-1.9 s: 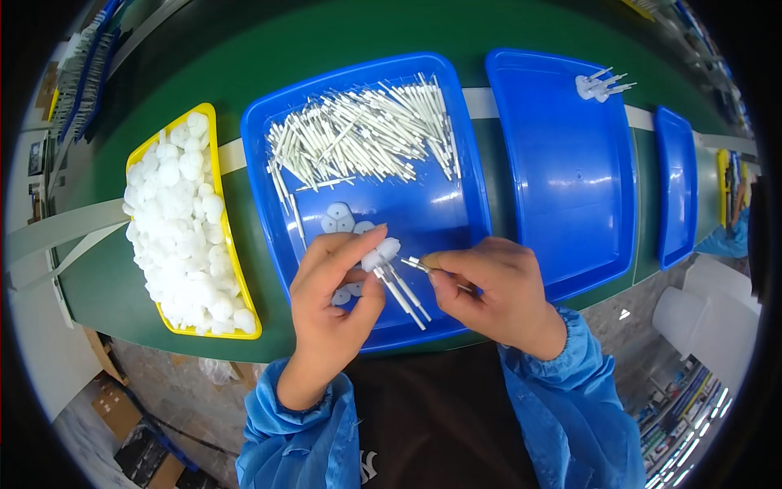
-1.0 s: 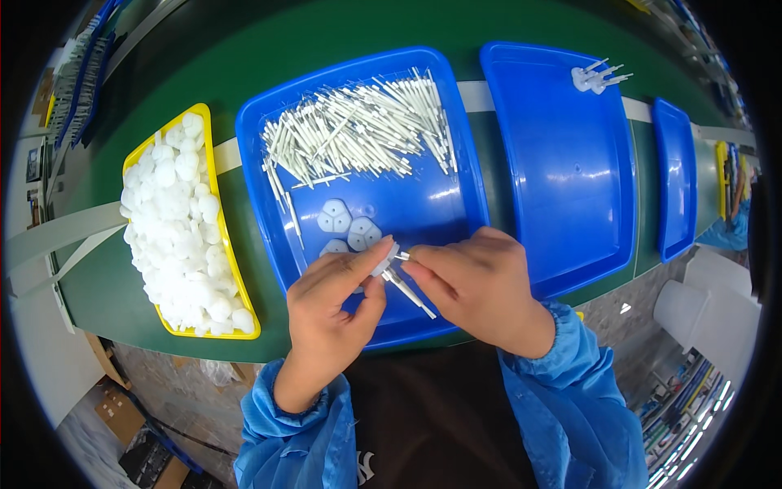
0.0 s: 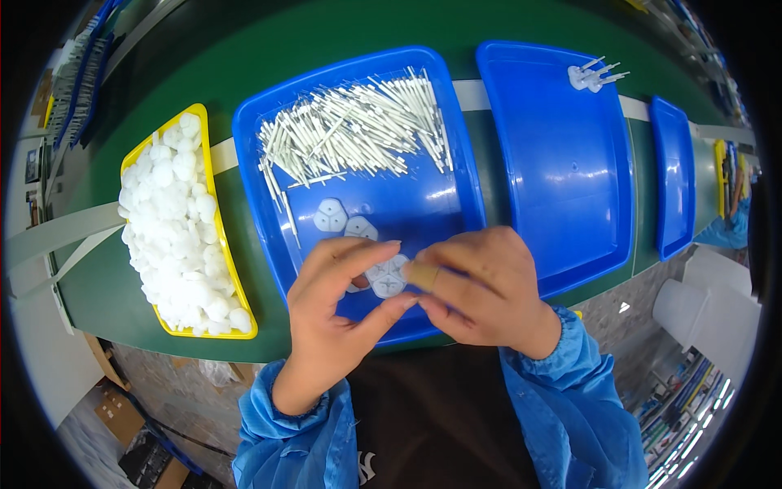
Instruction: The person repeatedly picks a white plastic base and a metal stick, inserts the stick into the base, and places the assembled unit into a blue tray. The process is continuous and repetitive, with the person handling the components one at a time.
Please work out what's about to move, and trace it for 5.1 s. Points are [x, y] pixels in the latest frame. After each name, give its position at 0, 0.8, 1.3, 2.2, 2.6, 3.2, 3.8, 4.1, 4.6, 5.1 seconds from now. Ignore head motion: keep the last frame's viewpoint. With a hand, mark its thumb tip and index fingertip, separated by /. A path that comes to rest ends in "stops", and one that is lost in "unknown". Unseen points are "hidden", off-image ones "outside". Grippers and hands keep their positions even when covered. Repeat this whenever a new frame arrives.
white plastic base with sticks: [389, 276] [405, 285] [416, 237] [429, 259] [429, 258] [564, 71] stops
white plastic base: [360, 231] [360, 231] [360, 231] [360, 231] [360, 231] [360, 231] [360, 231] [361, 233] [352, 245] [347, 235]
white-sleeved metal stick: hidden hidden hidden hidden hidden hidden hidden hidden [383, 264] [409, 252]
left hand: [405, 293]/[393, 244] [407, 300]/[408, 253] [386, 273]/[398, 210] [403, 261]/[410, 251] [405, 257]/[406, 251] [412, 307]/[429, 284] [420, 307]/[436, 289] [366, 252]/[359, 215] [370, 259]/[362, 218] [361, 251]/[350, 211]
right hand: [425, 294]/[412, 268] [440, 291]/[431, 263] [446, 254]/[444, 236] [444, 262]/[439, 249] [445, 258]/[438, 251] [558, 122]/[564, 115] [424, 148]/[419, 137] [351, 136]/[335, 124] [389, 269]/[379, 250] [407, 256]/[400, 238]

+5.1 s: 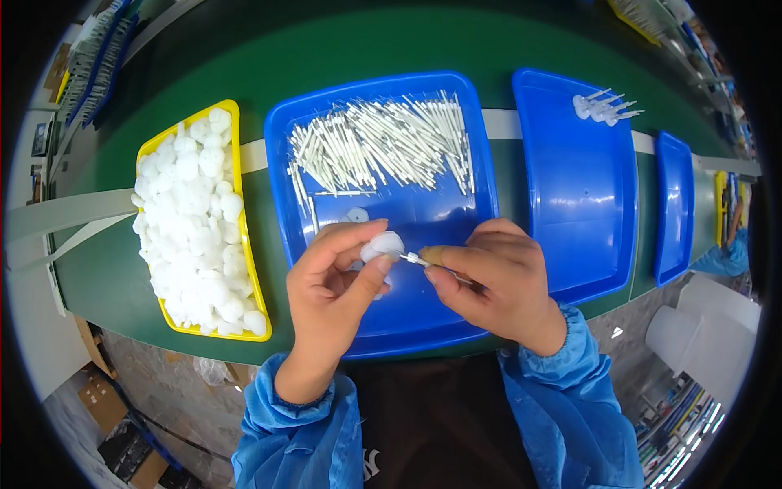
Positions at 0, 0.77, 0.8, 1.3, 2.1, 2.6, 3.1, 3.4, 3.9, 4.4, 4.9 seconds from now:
white plastic base: [382, 247] [394, 254] [395, 255] [397, 261] [411, 275] [419, 275] [386, 298] [356, 285] [399, 258] [395, 246] [402, 248]
white-sleeved metal stick: [434, 267] [438, 264] [439, 265] [418, 258] hidden hidden [404, 335] [375, 320] [412, 308] [419, 286] [418, 283]
white-sleeved metal stick: hidden [344, 194] [344, 194] [344, 194] [344, 194] [344, 194] [352, 200] [356, 204] [439, 276] [439, 269] [435, 265]
left hand: [387, 263]/[380, 224] [390, 269]/[397, 231] [390, 269]/[397, 231] [393, 277]/[397, 236] [412, 285]/[419, 242] [413, 292]/[425, 243] [389, 305]/[387, 273] [349, 294]/[352, 264] [394, 268]/[395, 227] [388, 261]/[388, 225] [390, 263]/[397, 232]
right hand: [430, 271]/[427, 253] [415, 270]/[426, 257] [416, 269]/[426, 255] [416, 266]/[422, 258] [444, 293]/[423, 268] [453, 295]/[433, 277] [362, 217]/[357, 206] [375, 204]/[372, 199] [442, 282]/[439, 262] [442, 283]/[437, 261] [432, 277]/[431, 258]

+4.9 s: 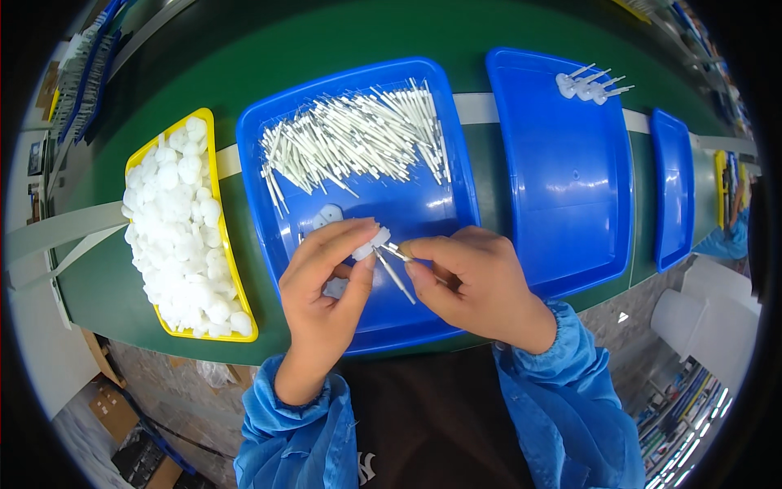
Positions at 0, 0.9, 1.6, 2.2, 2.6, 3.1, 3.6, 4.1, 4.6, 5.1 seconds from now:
white plastic base: [371, 243] [375, 262] [385, 273] [347, 294] [317, 275] [348, 264] [353, 259] [359, 259] [371, 267] [377, 275]
white-sleeved metal stick: [396, 279] [403, 282] [384, 303] [366, 323] [359, 308] [384, 307] [394, 300] [394, 298] [398, 298] [409, 303]
white-sleeved metal stick: [409, 259] [398, 256] [387, 291] [377, 323] [371, 296] [404, 297] [400, 287] [395, 289] [404, 294] [413, 300]
white-sleeved metal stick: hidden hidden hidden hidden [397, 154] [414, 270] [409, 268] stops
left hand: [367, 259]/[370, 227] [373, 273]/[374, 240] [403, 289]/[388, 234] [360, 286]/[365, 257] [349, 286]/[343, 227] [375, 280]/[375, 224] [355, 276]/[365, 235] [354, 270]/[369, 233] [363, 281]/[380, 241] [373, 292]/[384, 248]
right hand: [409, 272]/[407, 253] [392, 265]/[402, 257] [427, 287]/[408, 262] [430, 217]/[417, 201] [399, 159]/[393, 147] [420, 281]/[413, 261] [414, 282]/[410, 260] [403, 276]/[407, 258] [409, 272]/[414, 264] [401, 276]/[408, 269]

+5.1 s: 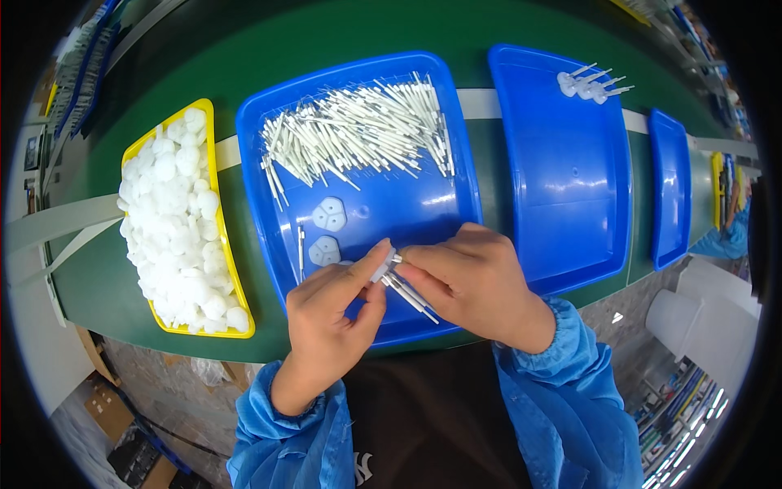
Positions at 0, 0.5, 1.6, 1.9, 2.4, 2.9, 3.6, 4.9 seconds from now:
white plastic base: [384, 265] [389, 269] [404, 291] [404, 248] [422, 259] [552, 83] stops
left hand: [373, 287]/[384, 242] [403, 287]/[388, 240] [409, 300]/[406, 263] [381, 280]/[391, 220] [403, 259]/[413, 235] [394, 285]/[407, 265] [459, 291]/[470, 229] [383, 302]/[398, 286]
right hand: [402, 271]/[409, 264] [428, 290]/[414, 265] [417, 283]/[412, 263] [438, 265]/[428, 249] [440, 262]/[438, 254] [547, 128]/[551, 117] [535, 272]/[484, 186] [441, 302]/[409, 286]

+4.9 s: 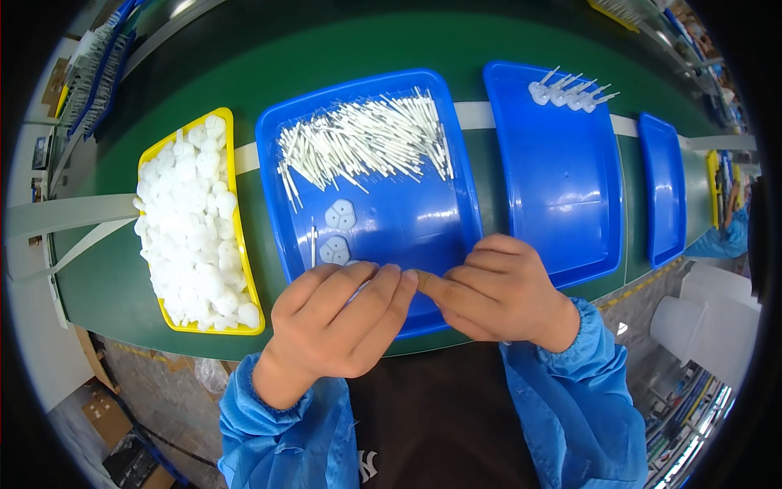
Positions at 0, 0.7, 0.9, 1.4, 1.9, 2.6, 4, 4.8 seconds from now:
left hand: [390, 290]/[404, 273] [416, 299]/[428, 255] [435, 314]/[446, 279] [432, 305]/[427, 299] [431, 318]/[421, 309] [404, 263]/[394, 273] [428, 274]/[421, 278] [429, 280]/[422, 259]
right hand: [444, 295]/[414, 276] [505, 322]/[444, 311] [519, 299]/[440, 317] [500, 306]/[423, 280] [452, 294]/[428, 249] [459, 276]/[429, 263] [463, 326]/[433, 246] [464, 329]/[444, 315]

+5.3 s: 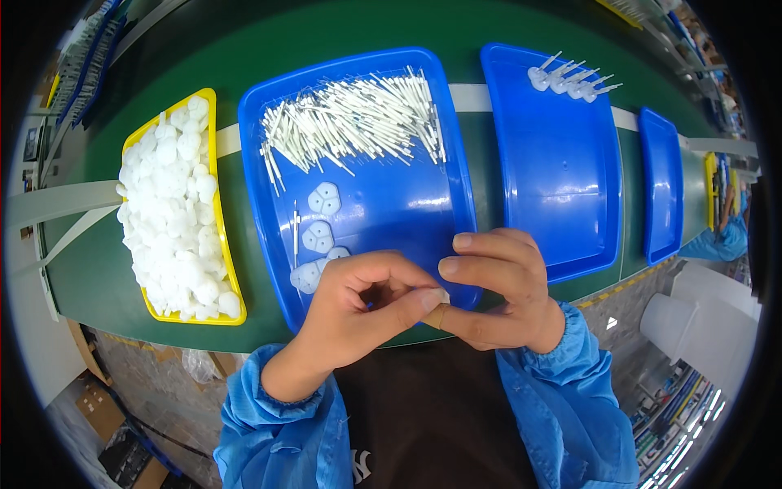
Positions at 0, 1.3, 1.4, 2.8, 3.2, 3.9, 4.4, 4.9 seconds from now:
white plastic base: [324, 199] [324, 199] [324, 199] [324, 199] [324, 199] [324, 199] [324, 199] [379, 245]
white-sleeved metal stick: [296, 235] [296, 235] [296, 235] [306, 219] [376, 267] [390, 274] [422, 273] [428, 256]
left hand: [430, 299]/[437, 290] [419, 324]/[429, 285] [420, 326]/[429, 282] [302, 219]/[296, 215] [357, 262]/[347, 249] [374, 280]/[376, 262] [321, 224]/[311, 211] [382, 256]/[381, 225]
right hand: [429, 306]/[430, 309] [448, 333]/[422, 304] [449, 336]/[422, 303] [426, 306]/[414, 300] [379, 281]/[373, 253] [395, 287]/[391, 276] [408, 288]/[416, 272] [409, 271]/[415, 249]

